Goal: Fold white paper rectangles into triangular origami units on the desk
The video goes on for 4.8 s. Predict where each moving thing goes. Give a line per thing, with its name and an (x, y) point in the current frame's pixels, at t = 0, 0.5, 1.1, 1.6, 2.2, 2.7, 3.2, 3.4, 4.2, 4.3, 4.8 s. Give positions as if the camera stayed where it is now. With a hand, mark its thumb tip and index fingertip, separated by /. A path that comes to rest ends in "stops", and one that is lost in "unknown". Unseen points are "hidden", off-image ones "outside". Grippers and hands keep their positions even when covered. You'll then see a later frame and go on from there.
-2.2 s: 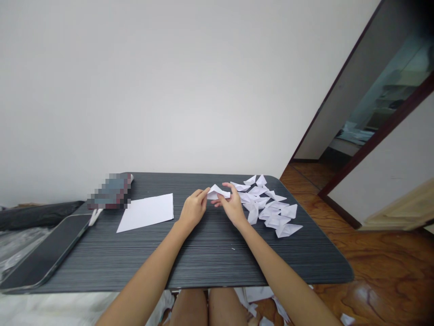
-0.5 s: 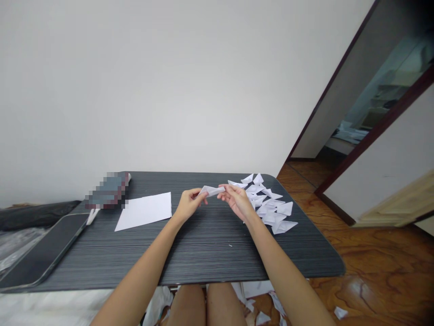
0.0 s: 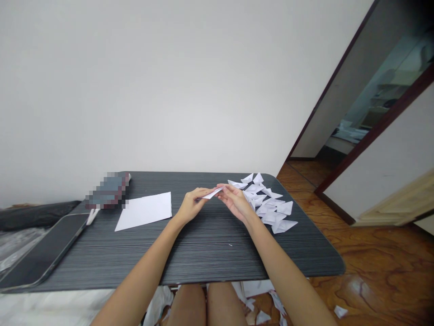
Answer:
left hand: (211, 197)/(217, 190) (212, 201)/(217, 189) (215, 209)/(219, 191) (202, 189)/(205, 181) (203, 191)/(208, 190) (203, 192)/(208, 191) (203, 194)/(204, 193) (201, 192)/(203, 191) (203, 190)/(205, 190) (203, 189)/(203, 189) (201, 187)/(202, 189)

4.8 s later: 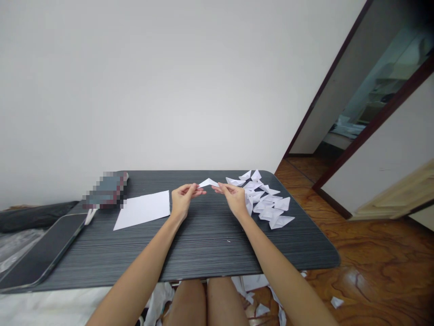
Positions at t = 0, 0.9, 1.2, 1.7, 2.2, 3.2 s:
white origami paper boat: (209, 183) (211, 189) (211, 190) (208, 193) (209, 191) (207, 196)
left hand: (198, 185)/(199, 187) (204, 195)/(204, 197) (205, 194)/(204, 197) (211, 205)/(208, 183) (213, 199)/(209, 180) (206, 193)/(205, 192)
right hand: (221, 184)/(217, 185) (222, 189)/(224, 193) (222, 188)/(224, 192) (218, 191)/(221, 194) (210, 196)/(208, 192) (214, 197)/(206, 194)

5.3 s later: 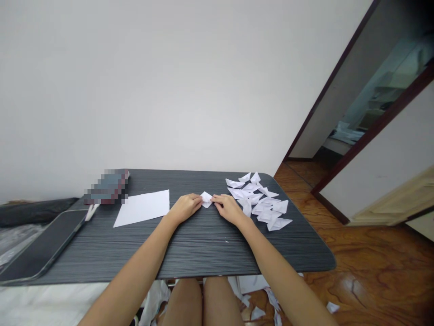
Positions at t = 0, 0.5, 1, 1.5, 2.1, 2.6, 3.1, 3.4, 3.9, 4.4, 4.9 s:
left hand: (203, 203)/(205, 202) (201, 202)/(205, 201) (201, 202)/(203, 204) (200, 200)/(201, 203) (199, 200)/(199, 203) (202, 200)/(200, 199) (206, 200)/(201, 201) (203, 197)/(203, 200) (199, 195)/(202, 195) (201, 202)/(203, 203) (198, 198)/(199, 200)
right hand: (216, 202)/(210, 200) (215, 201)/(214, 204) (212, 200)/(211, 202) (212, 200)/(211, 203) (210, 200)/(212, 202) (211, 201)/(210, 197) (207, 201)/(208, 201) (210, 195)/(210, 195) (213, 195)/(210, 197) (212, 202)/(210, 204) (210, 197)/(209, 198)

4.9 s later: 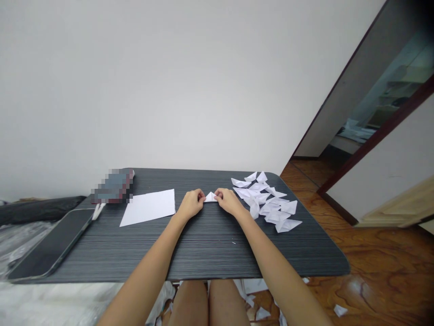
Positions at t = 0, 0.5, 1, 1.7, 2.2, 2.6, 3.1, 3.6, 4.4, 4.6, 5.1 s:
white origami paper boat: (211, 197) (211, 200) (211, 199) (213, 193) (213, 189) (212, 189) (212, 189) (215, 189) (215, 195) stops
left hand: (204, 198)/(205, 199) (206, 201)/(213, 204) (207, 207)/(210, 209) (212, 195)/(210, 199) (210, 193)/(212, 196) (207, 188)/(212, 184) (213, 189)/(209, 182) (219, 194)/(219, 194) (213, 191)/(213, 193) stops
right hand: (215, 197)/(215, 198) (217, 198)/(212, 201) (224, 214)/(213, 201) (219, 190)/(217, 184) (213, 192)/(210, 191) (218, 189)/(210, 183) (214, 188)/(213, 182) (218, 186)/(215, 189) (217, 189)/(214, 193) (215, 192)/(212, 195) (219, 188)/(215, 192)

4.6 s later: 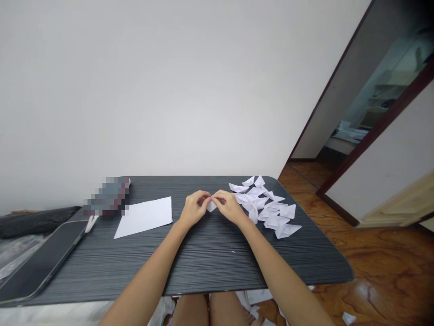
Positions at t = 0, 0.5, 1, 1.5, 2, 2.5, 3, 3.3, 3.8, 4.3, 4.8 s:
white origami paper boat: (211, 205) (213, 203) (215, 202) (213, 201) (214, 198) (215, 197) (214, 197) (214, 196) (214, 197) (213, 198) (212, 204)
right hand: (213, 198)/(209, 202) (216, 195)/(212, 198) (221, 194)/(216, 196) (220, 206)/(218, 204) (220, 203)/(221, 202) (219, 202)/(217, 203) (217, 203)/(215, 203) (217, 200)/(220, 204) (216, 204)/(218, 201) (216, 200)/(215, 195) (217, 200)/(214, 203)

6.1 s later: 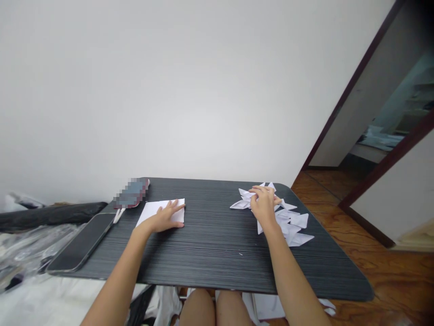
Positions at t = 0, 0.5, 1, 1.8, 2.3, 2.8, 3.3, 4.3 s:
white rectangular paper sheet: (162, 213) (162, 212) (184, 195) (224, 205) (219, 213) stops
left hand: (183, 225)/(185, 205) (176, 214)/(182, 202) (182, 196)/(185, 195) (204, 186)/(215, 190) (216, 206)/(214, 184) (217, 198)/(217, 196) (217, 198)/(217, 197) (214, 196)/(213, 198)
right hand: (256, 196)/(247, 193) (251, 198)/(243, 196) (240, 196)/(235, 194) (234, 199)/(228, 194) (234, 203)/(226, 193) (228, 199)/(231, 199) (228, 200)/(231, 199) (225, 202)/(223, 205)

